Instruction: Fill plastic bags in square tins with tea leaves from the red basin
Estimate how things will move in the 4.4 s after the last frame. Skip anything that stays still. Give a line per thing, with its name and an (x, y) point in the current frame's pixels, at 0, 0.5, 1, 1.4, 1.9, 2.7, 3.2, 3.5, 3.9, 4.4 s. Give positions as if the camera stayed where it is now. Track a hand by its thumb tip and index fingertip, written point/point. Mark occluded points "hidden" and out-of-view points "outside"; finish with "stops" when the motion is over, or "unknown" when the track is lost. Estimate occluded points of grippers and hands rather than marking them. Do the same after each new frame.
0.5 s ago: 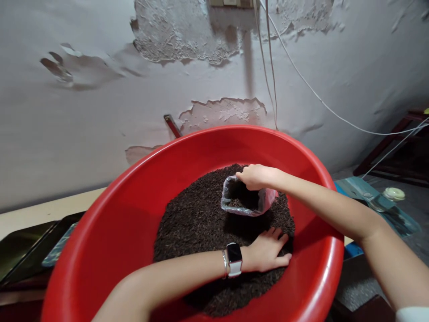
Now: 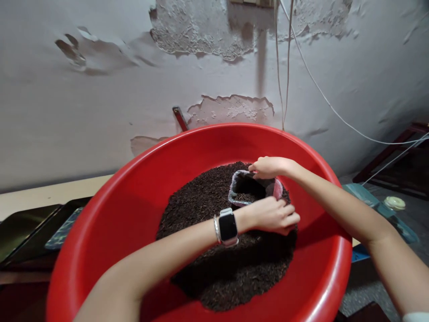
square red tin lined with a plastic bag: (253, 190) (251, 184) (255, 192) (255, 192) (255, 192) (256, 193) (256, 193) (255, 187) (263, 191) (256, 194)
left hand: (290, 228)/(288, 220) (269, 190)/(268, 190) (277, 286)/(297, 249) (271, 287)/(290, 255) (268, 285)/(287, 254) (275, 279)/(285, 253) (279, 270)/(282, 250) (290, 219)/(292, 204) (253, 188)/(260, 182) (292, 267)/(299, 245)

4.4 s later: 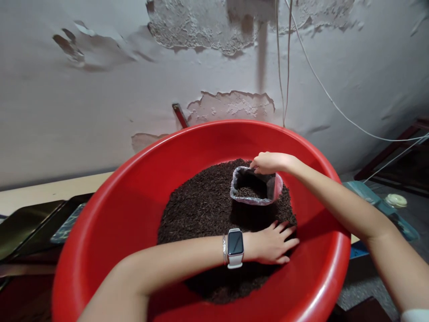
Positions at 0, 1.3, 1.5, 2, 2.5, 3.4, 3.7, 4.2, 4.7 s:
square red tin lined with a plastic bag: (255, 191) (254, 190) (255, 190) (254, 190) (255, 188) (258, 186) (258, 176) (259, 178) (264, 166)
left hand: (291, 262)/(298, 241) (277, 260)/(284, 230) (276, 259)/(285, 231) (275, 255)/(282, 233) (288, 229)/(294, 215) (237, 195)/(245, 191) (234, 187)/(241, 180) (227, 178)/(234, 171) (227, 178)/(232, 170)
right hand: (259, 171)/(254, 174) (258, 171)/(254, 174) (258, 171)/(255, 174) (258, 171)/(254, 174) (258, 171)/(254, 174) (257, 169)/(254, 170) (260, 161)/(256, 160) (267, 154)/(266, 157) (273, 145)/(271, 145)

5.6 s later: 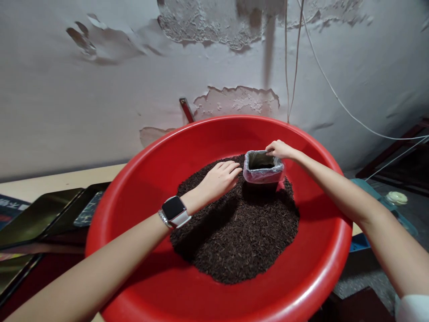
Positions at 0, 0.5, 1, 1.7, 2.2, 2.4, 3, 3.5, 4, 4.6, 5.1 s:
square red tin lined with a plastic bag: (263, 170) (264, 165) (264, 165) (258, 178) (258, 178) (259, 178) (259, 177) (258, 179) (259, 176) (258, 181) (260, 176)
left hand: (236, 178)/(241, 171) (237, 184)/(244, 172) (238, 187)/(251, 171) (247, 194)/(246, 198) (247, 198)/(246, 201) (248, 199)/(246, 201) (248, 198)/(247, 201) (248, 199)/(247, 202) (244, 195)/(249, 194) stops
right hand: (268, 155)/(266, 156) (236, 186)/(235, 188) (248, 241)/(232, 218) (244, 263)/(221, 243) (242, 261)/(223, 245) (242, 263)/(222, 245) (240, 253)/(232, 240) (239, 248)/(238, 238) (230, 234)/(232, 228) (256, 177)/(259, 171) (262, 246)/(251, 229)

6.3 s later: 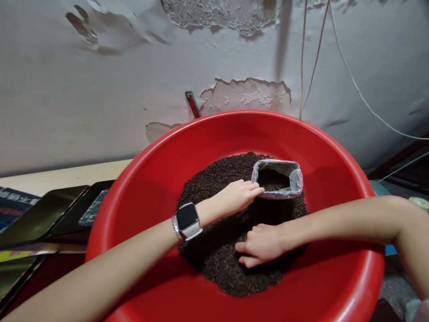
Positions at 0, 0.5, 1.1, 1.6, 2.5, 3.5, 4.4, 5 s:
right hand: (241, 266)/(241, 254) (254, 186)/(257, 184) (263, 164)/(260, 163) (260, 171)/(258, 163) (280, 282)/(254, 253) (252, 288)/(228, 275) (249, 297)/(228, 294) (241, 286)/(231, 278)

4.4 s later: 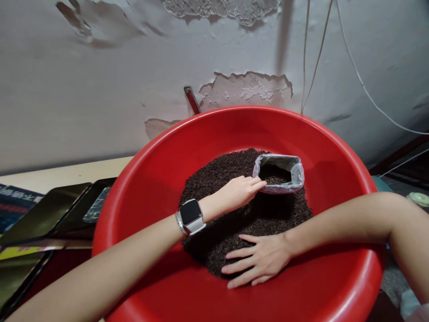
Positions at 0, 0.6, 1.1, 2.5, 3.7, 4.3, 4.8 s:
square red tin lined with a plastic bag: (279, 177) (275, 178) (276, 176) (275, 180) (267, 176) stops
left hand: (255, 190)/(263, 188) (256, 191)/(263, 188) (256, 191)/(260, 190) (256, 192)/(262, 189) (249, 178)/(260, 163) (231, 156)/(237, 142) (237, 164)/(239, 159)
right hand: (252, 289)/(231, 287) (244, 279)/(234, 271) (262, 204)/(260, 198) (267, 273)/(258, 238) (241, 243)/(252, 212) (261, 173)/(259, 162) (246, 217)/(244, 192)

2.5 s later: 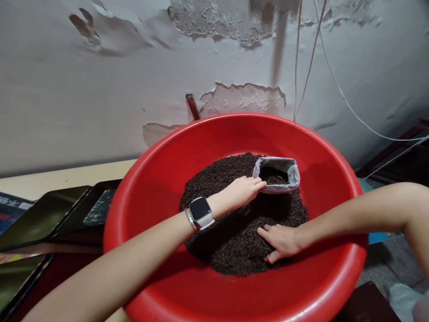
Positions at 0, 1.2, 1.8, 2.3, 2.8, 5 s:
left hand: (256, 191)/(262, 189) (250, 178)/(260, 165) (234, 158)/(239, 145) (239, 165)/(240, 161) (240, 163)/(240, 160) (230, 160)/(232, 158)
right hand: (268, 267)/(258, 236) (243, 241)/(251, 213) (261, 173)/(259, 163) (246, 216)/(243, 193) (234, 229)/(235, 202) unknown

